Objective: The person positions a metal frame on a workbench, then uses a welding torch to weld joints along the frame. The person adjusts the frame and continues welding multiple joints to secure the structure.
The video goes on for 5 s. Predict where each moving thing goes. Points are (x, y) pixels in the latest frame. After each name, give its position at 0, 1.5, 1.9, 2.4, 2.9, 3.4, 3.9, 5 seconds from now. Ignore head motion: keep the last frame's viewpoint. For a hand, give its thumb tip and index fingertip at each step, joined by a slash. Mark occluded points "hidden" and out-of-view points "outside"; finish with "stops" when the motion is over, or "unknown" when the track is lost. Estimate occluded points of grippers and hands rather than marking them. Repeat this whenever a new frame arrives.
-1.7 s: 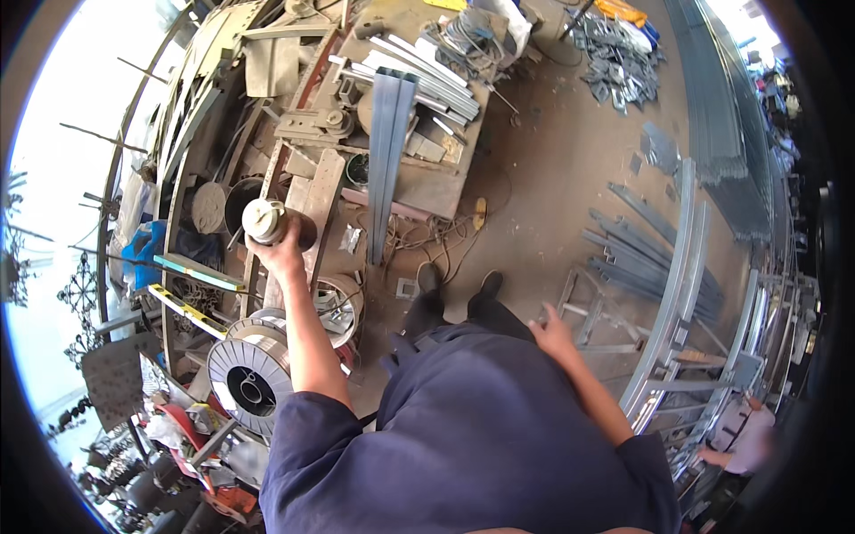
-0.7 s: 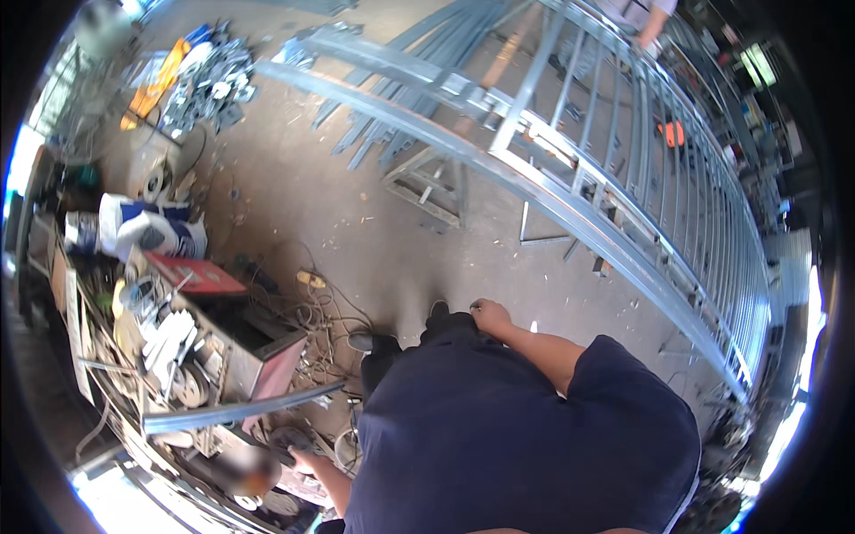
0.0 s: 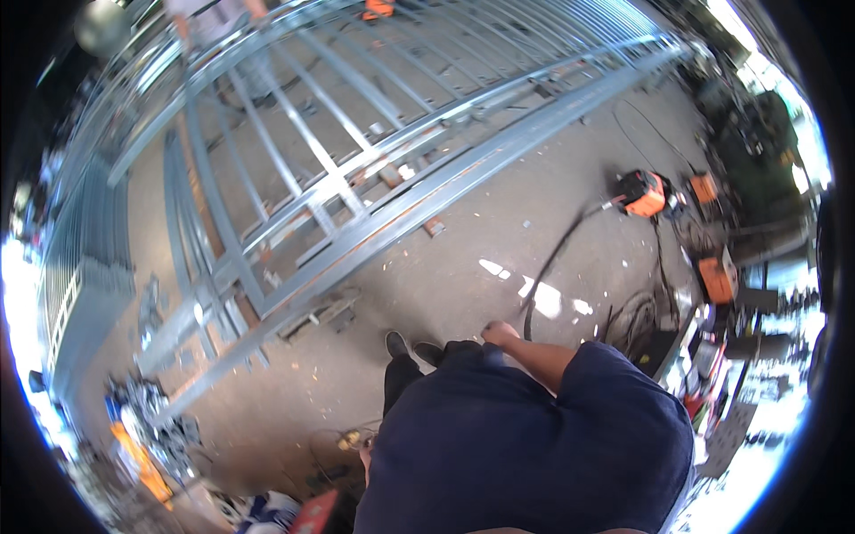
left hand: (376, 430)/(372, 432) (404, 365)/(397, 365) (406, 361)/(397, 358) (387, 377)/(382, 377) (383, 383)/(377, 379) (397, 367)/(391, 367) (391, 311)/(380, 310) (336, 265)/(322, 261)
right hand: (483, 333)/(485, 333) (515, 356)/(515, 357) (507, 395)/(509, 395) (501, 396)/(503, 395) (507, 394)/(508, 393) (509, 384)/(509, 382) (518, 308)/(514, 314) (485, 178)/(501, 207)

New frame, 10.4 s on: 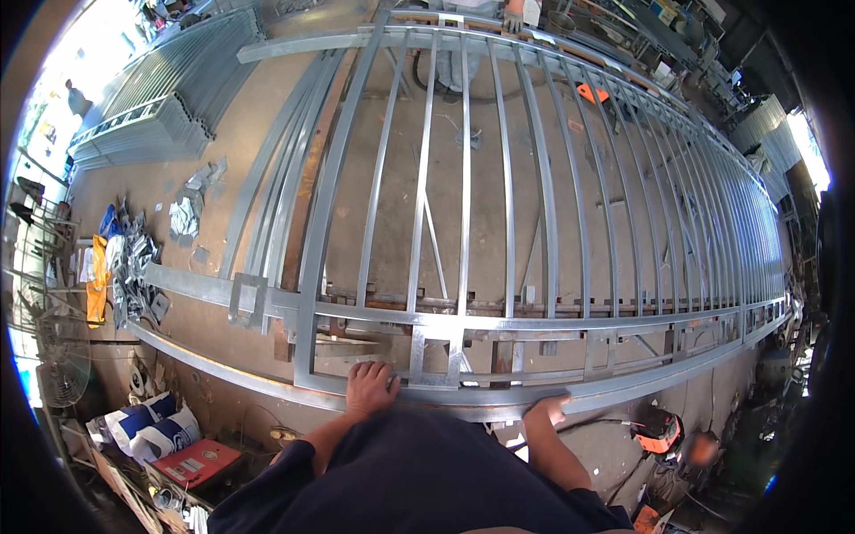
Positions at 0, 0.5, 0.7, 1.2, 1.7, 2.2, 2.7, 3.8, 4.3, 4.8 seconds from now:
large barred steel gate frame: (578, 198) (578, 197) (578, 198) (578, 198) (577, 198) (540, 240) (539, 245) (579, 207) stops
left hand: (397, 380)/(389, 368) (397, 380)/(389, 366) (396, 379)/(390, 367) (396, 380)/(389, 366) (397, 379)/(389, 365) (365, 376)/(357, 364) (305, 367)/(293, 349) (305, 370)/(302, 350) stops
right hand: (572, 394)/(559, 417) (574, 393)/(559, 415) (572, 393)/(558, 414) (574, 392)/(560, 416) (574, 391)/(559, 411) (580, 386)/(566, 398) (579, 383)/(567, 395) (573, 386)/(560, 404) stops

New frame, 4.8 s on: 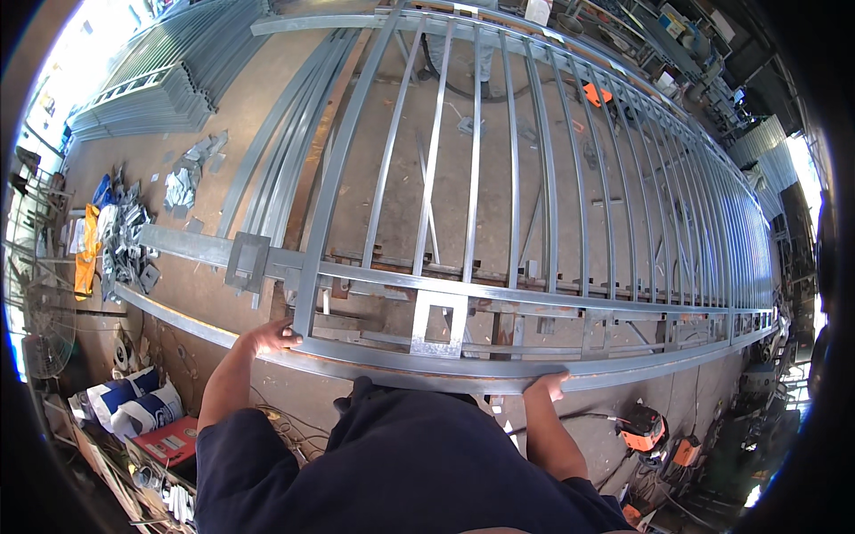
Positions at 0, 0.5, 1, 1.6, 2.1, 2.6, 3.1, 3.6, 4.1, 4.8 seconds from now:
large barred steel gate frame: (580, 188) (583, 187) (583, 184) (578, 193) (570, 200) (537, 181) (488, 215) (493, 216) (495, 227) (516, 202)
left hand: (300, 342)/(301, 322) (303, 342)/(303, 319) (308, 344)/(305, 321) (308, 344)/(308, 321) (310, 344)/(309, 321) (320, 347)/(319, 324) (317, 353)/(325, 326) (315, 353)/(323, 330) (310, 355)/(318, 327) (314, 353)/(327, 321)
right hand: (571, 371)/(556, 390) (569, 371)/(555, 390) (570, 370)/(554, 390) (574, 370)/(557, 386) (573, 372)/(558, 385) (406, 352)/(418, 338) (317, 344)/(343, 351) (318, 347)/(342, 349) (326, 353)/(338, 343) (322, 343)/(339, 337)

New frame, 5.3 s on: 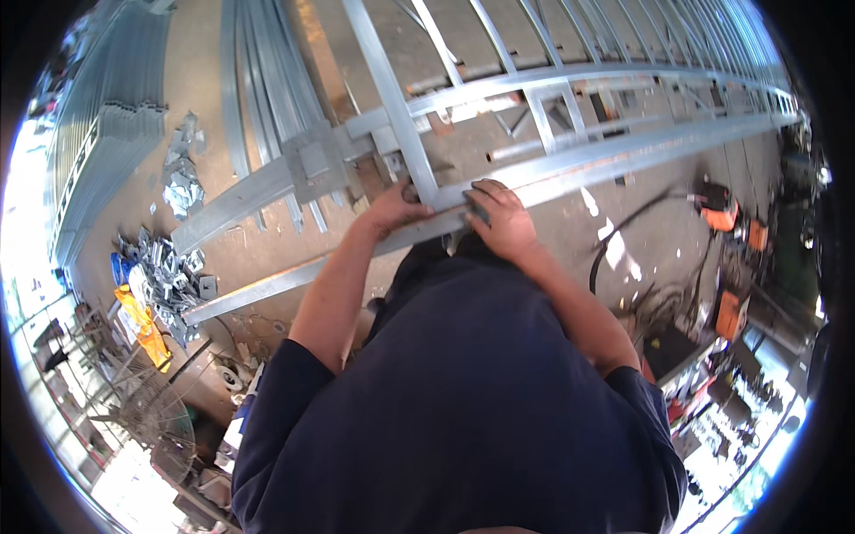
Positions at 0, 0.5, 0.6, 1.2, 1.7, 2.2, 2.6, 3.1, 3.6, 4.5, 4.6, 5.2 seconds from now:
large barred steel gate frame: (588, 40) (491, 68) (696, 26) stops
welding torch with red-taped grip: hidden hidden hidden (596, 432) (596, 432) (596, 432) (596, 432) (579, 432) (593, 469) (716, 413) (732, 374) (732, 324)
left hand: (434, 215)/(421, 184) (402, 224)/(381, 197) (412, 239)/(394, 212) (491, 270)/(487, 262) (558, 280)/(553, 272) (582, 291)/(575, 284) (571, 294)/(560, 282) (557, 316)/(544, 303) (561, 314)/(550, 300) (628, 314)/(620, 301) (655, 337)/(652, 319) (660, 367)/(662, 326)
right hand: (472, 219)/(473, 195) (527, 313)/(527, 308) (527, 330)/(527, 325) (523, 386)/(506, 386) (542, 399)/(536, 395) (612, 460)/(606, 457) (585, 433)/(576, 430) (572, 429)/(568, 424) (585, 452)/(584, 450) (678, 407)/(681, 407) (685, 380)/(692, 373) (675, 373)/(689, 345)

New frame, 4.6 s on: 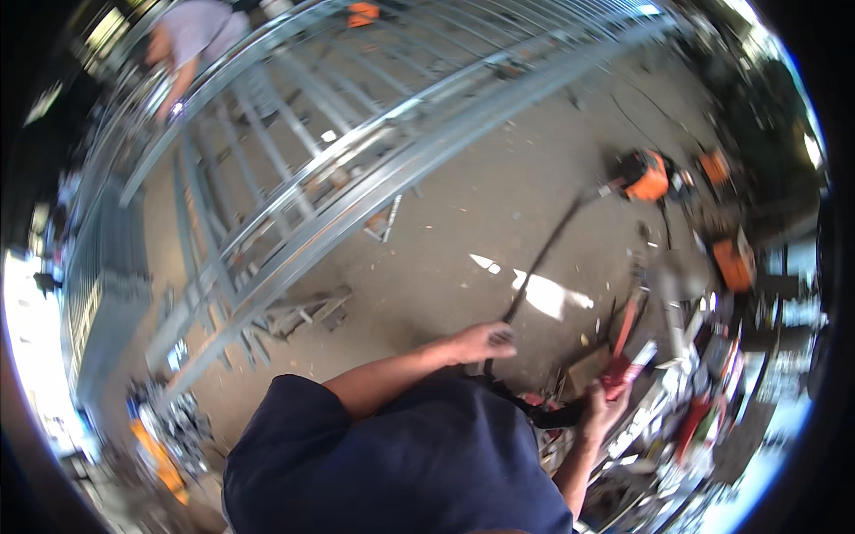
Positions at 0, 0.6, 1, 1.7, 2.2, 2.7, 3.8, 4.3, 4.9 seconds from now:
welding torch with red-taped grip: (647, 334) (373, 270) (273, 251) (176, 136) (238, 227) (231, 235) stops
left hand: (511, 354)/(513, 336) (454, 381)/(428, 332) (385, 358)/(369, 327) (401, 341)/(401, 320) (438, 264)/(456, 251) (358, 236)/(381, 229) (318, 226)/(334, 219) (320, 225)/(333, 218) (334, 208)/(344, 198)
right hand: (594, 384)/(612, 369) (385, 371)/(384, 331) (240, 285)/(258, 267) (163, 138)/(177, 143) (245, 221)/(255, 235) (249, 233)/(258, 250) (255, 237)/(254, 253) (253, 238)/(258, 251) (247, 235)/(253, 253)

